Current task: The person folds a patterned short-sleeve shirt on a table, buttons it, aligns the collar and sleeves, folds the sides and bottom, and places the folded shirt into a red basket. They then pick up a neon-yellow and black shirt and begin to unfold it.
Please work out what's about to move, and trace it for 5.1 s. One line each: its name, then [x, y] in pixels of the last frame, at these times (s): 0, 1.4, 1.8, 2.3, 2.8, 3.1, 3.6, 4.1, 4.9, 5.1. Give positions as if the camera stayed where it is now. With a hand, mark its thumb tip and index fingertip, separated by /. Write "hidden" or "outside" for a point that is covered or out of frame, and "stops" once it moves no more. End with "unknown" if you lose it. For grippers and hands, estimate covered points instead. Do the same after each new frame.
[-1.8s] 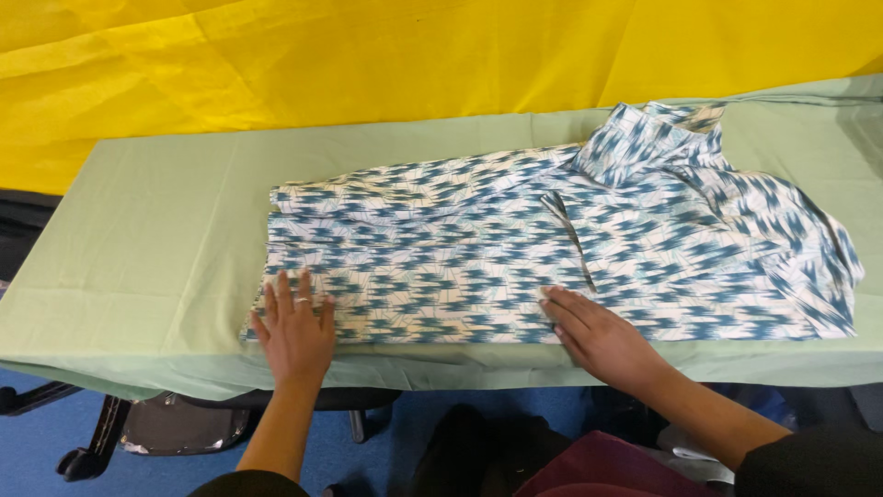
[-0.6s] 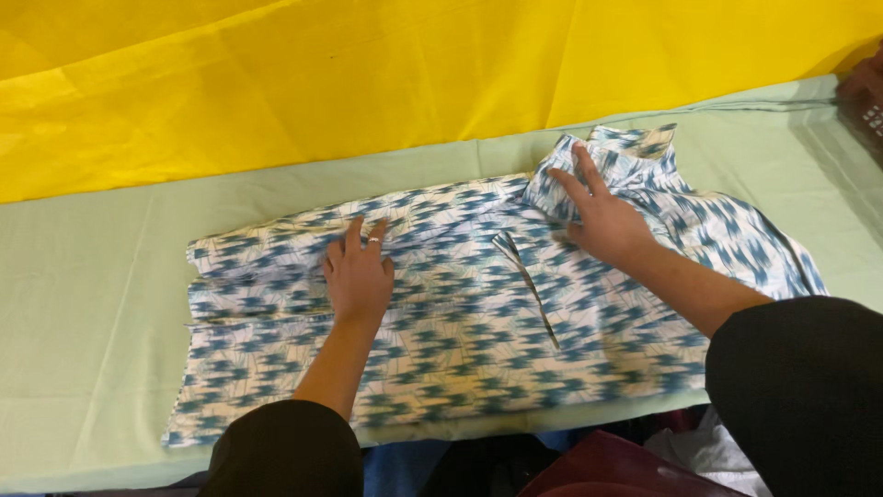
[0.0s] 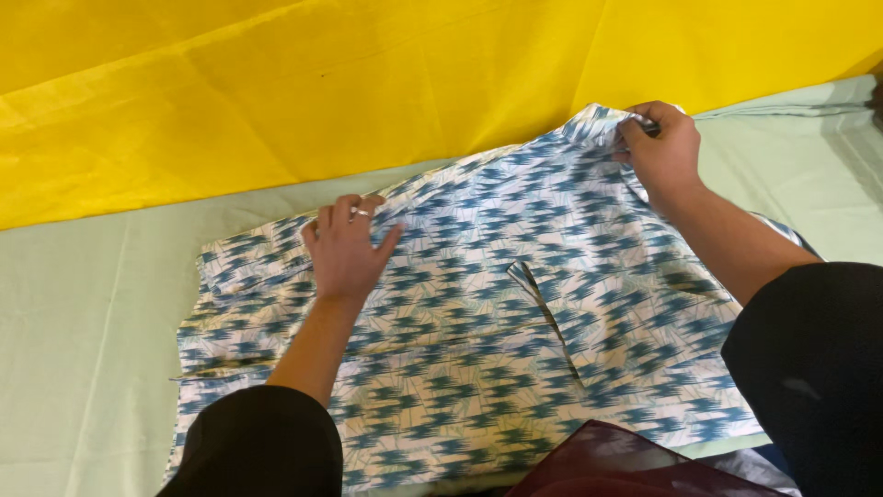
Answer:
blue and white patterned shirt: [490, 318] [497, 347] [499, 349] [500, 344] [508, 344] [508, 337] [494, 348] [484, 342] [477, 331] [477, 331]
left hand: [393, 231]/[376, 207] [240, 298]/[243, 269] [235, 358]/[241, 314] [238, 363]/[241, 346] [311, 327]/[301, 296] [293, 314]/[287, 298] [220, 284]/[190, 302] [198, 293]/[191, 294] [288, 283]/[285, 276] [391, 277]/[391, 270]
right hand: [624, 122]/[621, 117] [651, 250]/[639, 240] [662, 311]/[635, 284] [619, 324]/[595, 287] [629, 257]/[630, 264] [695, 206]/[701, 200] [679, 203]/[704, 218] [707, 204]/[723, 198] [729, 212]/[749, 188] [720, 237]/[725, 235]

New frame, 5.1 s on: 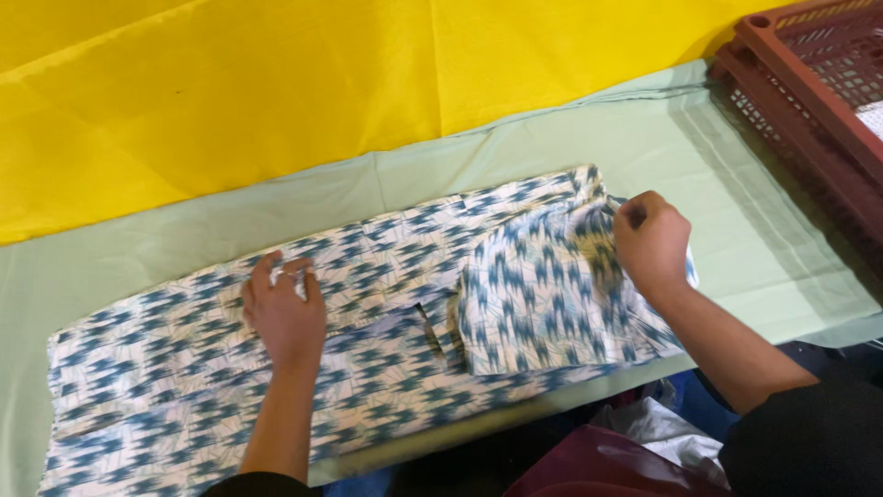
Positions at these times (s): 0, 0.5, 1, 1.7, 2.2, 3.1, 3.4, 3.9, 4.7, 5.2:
blue and white patterned shirt: [386, 320] [403, 323] [418, 326] [406, 323] [407, 318] [414, 317] [422, 316] [420, 314] [456, 309] [467, 306]
left hand: [309, 276]/[309, 270] [566, 355]/[545, 297] [567, 357]/[569, 296] [491, 333]/[501, 309] [467, 370]/[506, 334] [463, 343]/[463, 311] [458, 357]/[473, 324] [491, 344]/[478, 306] [115, 381]/[86, 406] [136, 310]/[111, 296]
right hand: [623, 213]/[627, 211] [592, 275]/[618, 243] [617, 269]/[618, 261] [611, 278]/[614, 271] [625, 345]/[588, 321] [567, 241]/[566, 241] [567, 255]/[568, 241] [501, 310]/[495, 265] [484, 316]/[486, 266] [446, 346]/[432, 308]

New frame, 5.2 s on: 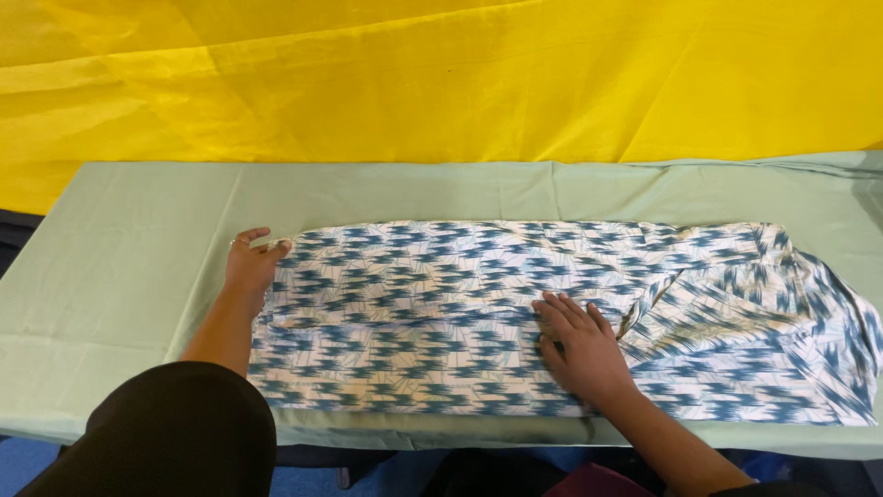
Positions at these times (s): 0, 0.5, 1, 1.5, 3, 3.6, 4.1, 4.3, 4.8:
blue and white patterned shirt: [559, 315] [568, 314] [576, 310] [572, 312] [624, 313] [620, 296] [622, 295] [619, 300] [629, 317]
left hand: [287, 248]/[269, 233] [294, 259]/[266, 247] [320, 282]/[281, 271] [304, 264]/[297, 268] [471, 283]/[455, 256] [469, 285]/[477, 268] [488, 297]/[487, 268] [479, 282]/[463, 255] [475, 266]/[455, 229]
right hand: [544, 342]/[537, 305] [541, 352]/[545, 306] [528, 353]/[524, 312] [526, 349]/[522, 319] [540, 266]/[548, 253] [522, 216]/[525, 219] [531, 231]/[541, 213] [531, 240]/[528, 201] [478, 292]/[500, 251]

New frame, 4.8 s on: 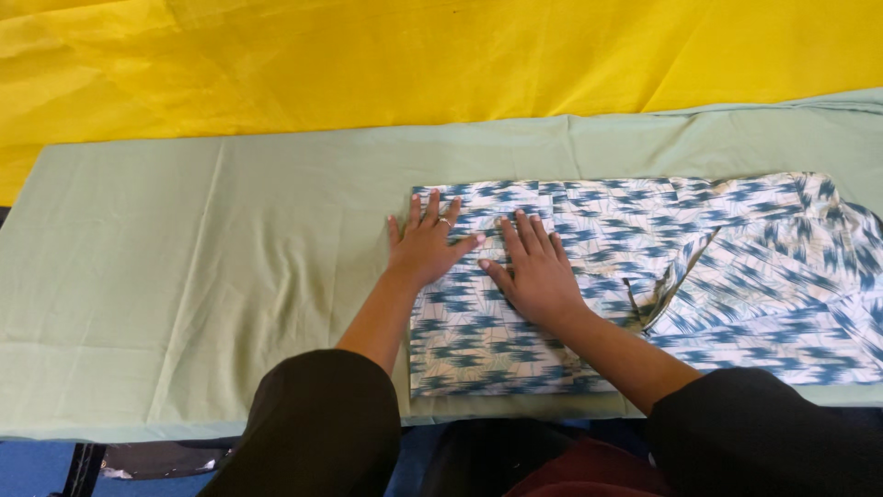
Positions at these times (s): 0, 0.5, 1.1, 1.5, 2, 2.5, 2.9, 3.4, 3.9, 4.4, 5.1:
blue and white patterned shirt: [642, 279] [642, 279] [647, 282] [629, 281] [660, 286] [663, 278] [660, 282] [647, 286] [626, 288] [629, 282] [637, 283]
left hand: [479, 236]/[455, 198] [446, 257]/[418, 226] [421, 256]/[396, 263] [415, 244]/[401, 242] [516, 195]/[490, 183] [661, 243]/[616, 228] [651, 309]/[634, 265] [562, 214]/[540, 182] [541, 215]/[517, 187] [567, 309]/[541, 268] [507, 281]/[461, 275]
right hand: [484, 263]/[505, 218] [509, 285]/[516, 247] [512, 332]/[513, 283] [513, 372]/[517, 323] [580, 303]/[564, 284] [603, 343]/[560, 352] [646, 370]/[613, 366] [648, 355]/[624, 362] [641, 371]/[631, 363] [641, 377]/[625, 375] [637, 376]/[639, 390]

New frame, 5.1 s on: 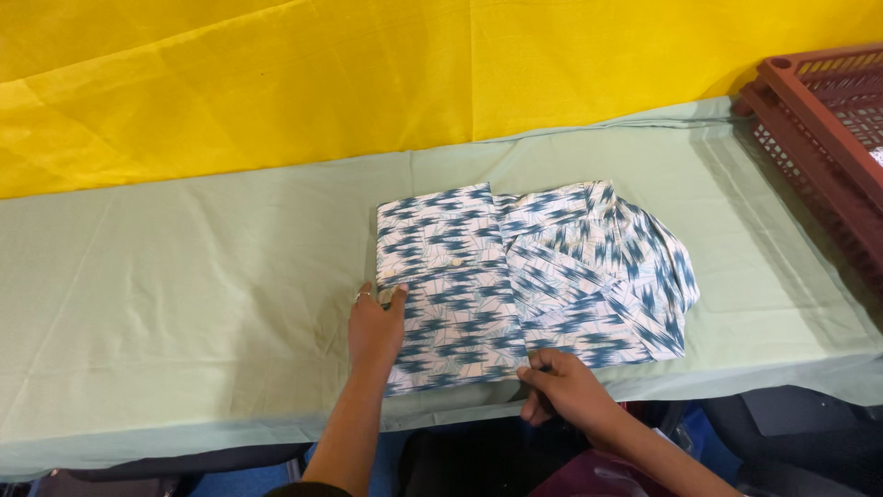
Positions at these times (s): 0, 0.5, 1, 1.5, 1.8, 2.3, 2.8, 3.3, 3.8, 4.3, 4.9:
blue and white patterned shirt: [527, 283] [531, 276] [587, 259] [586, 258] [586, 258] [588, 270] [574, 285] [550, 281] [491, 296] [463, 269] [455, 254]
left hand: [406, 288]/[369, 286] [420, 249]/[417, 252] [602, 222]/[580, 222] [544, 254]/[516, 233] [553, 274]/[502, 258] [558, 297]/[527, 299] [530, 311]/[513, 318] [495, 298]/[477, 298] [418, 284]/[406, 262] [379, 237]/[361, 221] [385, 326]/[389, 310]
right hand: [522, 368]/[527, 381] [544, 352]/[536, 361] [637, 265]/[610, 268] [655, 263]/[639, 263] [660, 276]/[644, 272] [645, 308]/[658, 289] [614, 337]/[651, 319] [579, 333]/[606, 285] [511, 208]/[460, 163] [475, 209]/[458, 192] [518, 288]/[494, 271]

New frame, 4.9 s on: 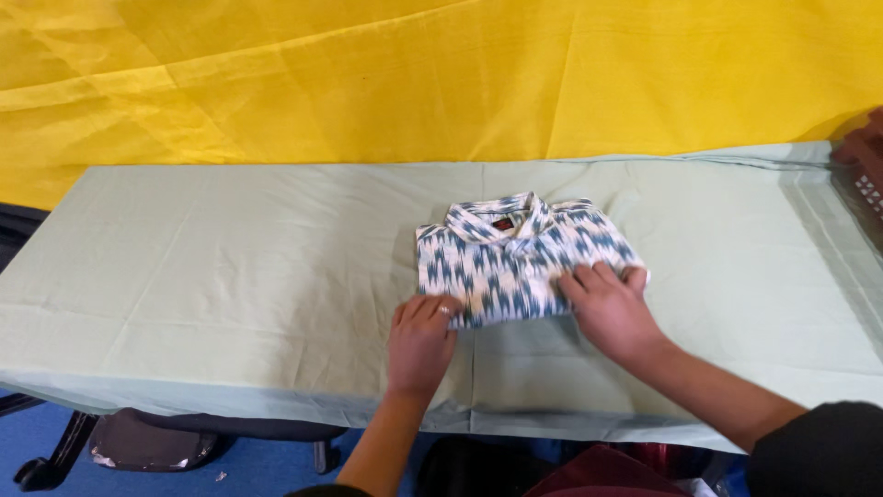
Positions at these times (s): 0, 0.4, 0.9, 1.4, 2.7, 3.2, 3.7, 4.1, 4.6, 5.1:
blue and white patterned shirt: [524, 265] [511, 271] [511, 271] [511, 271] [525, 284] [543, 299] [664, 276] outside outside outside
left hand: [451, 327]/[458, 311] [466, 319]/[457, 290] [510, 311]/[483, 263] [511, 308]/[474, 260] [459, 283]/[427, 266] [475, 278]/[469, 280] [574, 233]/[569, 224] [742, 159]/[742, 144] outside outside
right hand: [586, 306]/[563, 286] [569, 319]/[567, 297] [536, 303]/[548, 259] [548, 297]/[536, 249] [598, 267]/[634, 251] [606, 269]/[615, 278] [792, 267]/[753, 275] outside outside outside

